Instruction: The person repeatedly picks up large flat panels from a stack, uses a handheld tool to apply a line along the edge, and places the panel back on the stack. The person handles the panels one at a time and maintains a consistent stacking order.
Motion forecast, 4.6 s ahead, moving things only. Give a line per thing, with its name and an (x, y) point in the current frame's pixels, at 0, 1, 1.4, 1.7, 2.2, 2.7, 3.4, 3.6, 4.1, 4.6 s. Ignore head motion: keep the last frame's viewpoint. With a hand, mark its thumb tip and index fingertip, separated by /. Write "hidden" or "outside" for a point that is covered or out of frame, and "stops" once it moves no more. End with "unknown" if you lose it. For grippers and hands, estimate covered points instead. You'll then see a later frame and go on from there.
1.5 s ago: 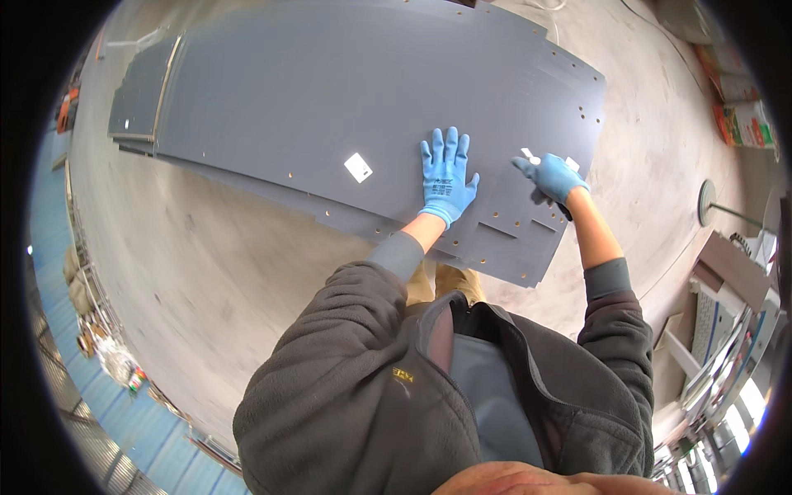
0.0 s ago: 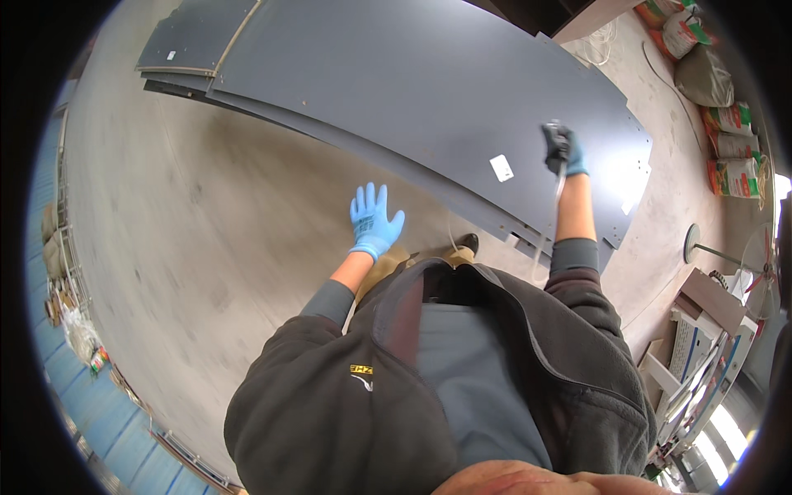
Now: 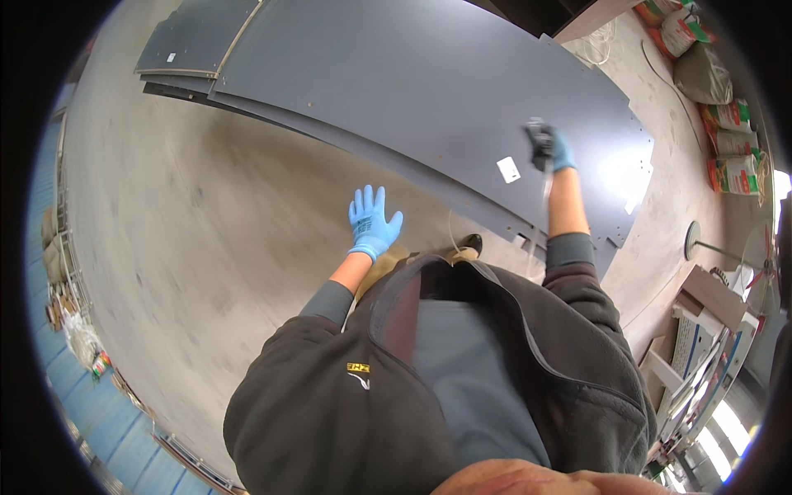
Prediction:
air blow gun with hose: (540, 141) (367, 60) (340, 54) (325, 60) (298, 49) outside (308, 8) (303, 11) (322, 4) (303, 55)
long gray panel with tan groove: hidden (211, 22) (211, 22) (211, 22) (211, 22) (218, 19) (214, 37) (212, 42) (216, 57) (205, 26)
left hand: (399, 212)/(380, 184) (262, 168)/(250, 166) (230, 105)/(231, 112) (239, 77)/(253, 88) (239, 70)/(230, 75) (235, 80)/(238, 90) (245, 87)/(241, 102) (248, 100)/(249, 115) (254, 106)/(262, 117) (211, 59)/(227, 68)
right hand: (528, 126)/(518, 129) (353, 53)/(353, 65) (334, 34)/(337, 50) (320, 43)/(325, 59) (289, 44)/(299, 52) outside (303, 7)/(309, 16) (299, 10)/(305, 19) (311, 0)/(320, 11) (287, 50)/(293, 48)

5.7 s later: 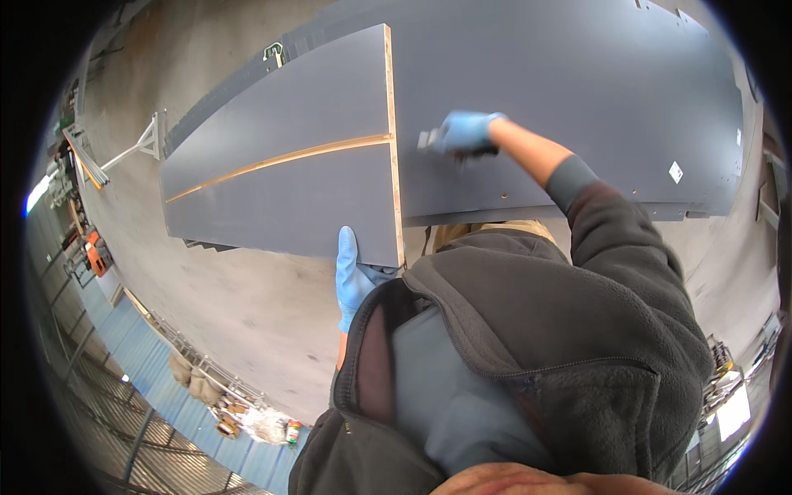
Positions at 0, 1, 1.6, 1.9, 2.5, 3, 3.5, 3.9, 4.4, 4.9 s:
air blow gun with hose: (443, 144) (544, 193) (499, 68) (470, 94) (351, 93) (197, 186) (261, 183) (164, 196) (175, 190) (177, 202)
long gray panel with tan groove: (275, 161) (281, 158) (280, 160) (286, 159) (280, 116) stops
left hand: (340, 232)/(365, 222) (365, 205)/(383, 203) (368, 200)/(385, 202) (375, 197)/(391, 201) (341, 224)/(344, 213) (236, 217)/(216, 212) (239, 216)/(223, 210) (222, 224)/(212, 211) (213, 220)/(202, 206) (213, 220)/(202, 207)
right hand: (438, 141)/(452, 151) (545, 172)/(555, 203) (491, 63)/(503, 96) (452, 65)/(475, 88) (321, 87)/(353, 96) (189, 184)/(199, 182) (257, 185)/(267, 191) (156, 196)/(169, 198) (169, 191)/(173, 188) (167, 197)/(171, 194)

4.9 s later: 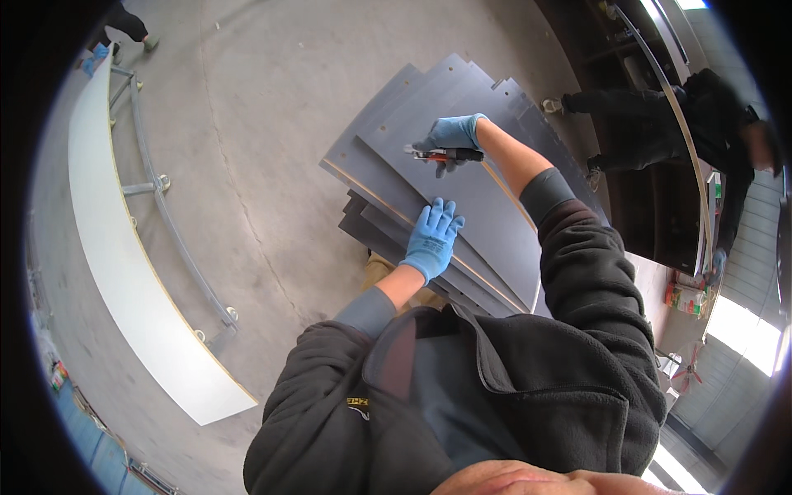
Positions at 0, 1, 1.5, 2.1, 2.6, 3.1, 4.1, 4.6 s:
air blow gun with hose: (441, 155) (563, 280) (546, 315) (545, 351) (564, 363) (577, 355) (545, 374) (530, 400)
left hand: (451, 247)/(459, 217) (444, 241)/(458, 207) (471, 259)/(484, 225) (517, 297)/(534, 270) (546, 282)/(557, 253) (568, 236)/(583, 206) (553, 245)/(572, 224) (546, 317)/(567, 295)
right hand: (435, 121)/(450, 135) (556, 273)/(551, 287) (550, 305)/(538, 319) (550, 347)/(534, 351) (562, 363)/(556, 362) (576, 350)/(573, 354) (546, 375)/(537, 374) (530, 402)/(521, 401)

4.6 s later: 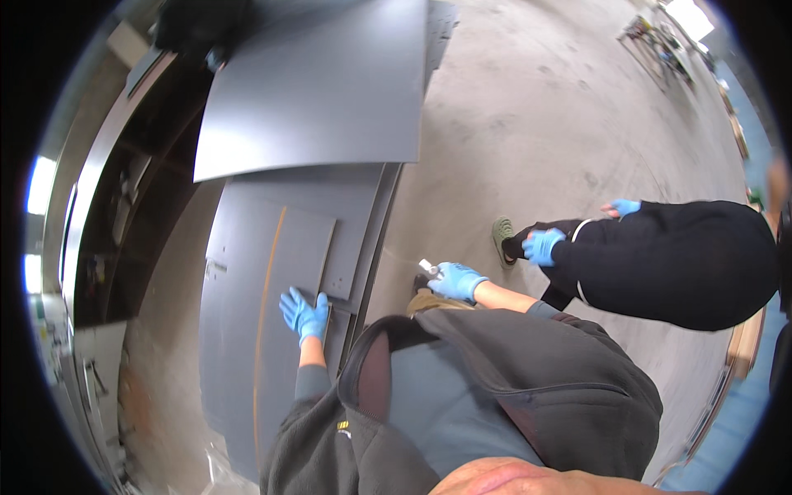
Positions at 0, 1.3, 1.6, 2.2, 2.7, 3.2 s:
air blow gun with hose: (434, 272) (415, 276) (415, 277) (412, 274) (435, 253) (410, 274)
right hand: (432, 285)/(440, 284) (416, 288)/(426, 283) (416, 290)/(426, 283) (416, 286)/(421, 277) (430, 267)/(442, 267) (414, 286)/(423, 276)

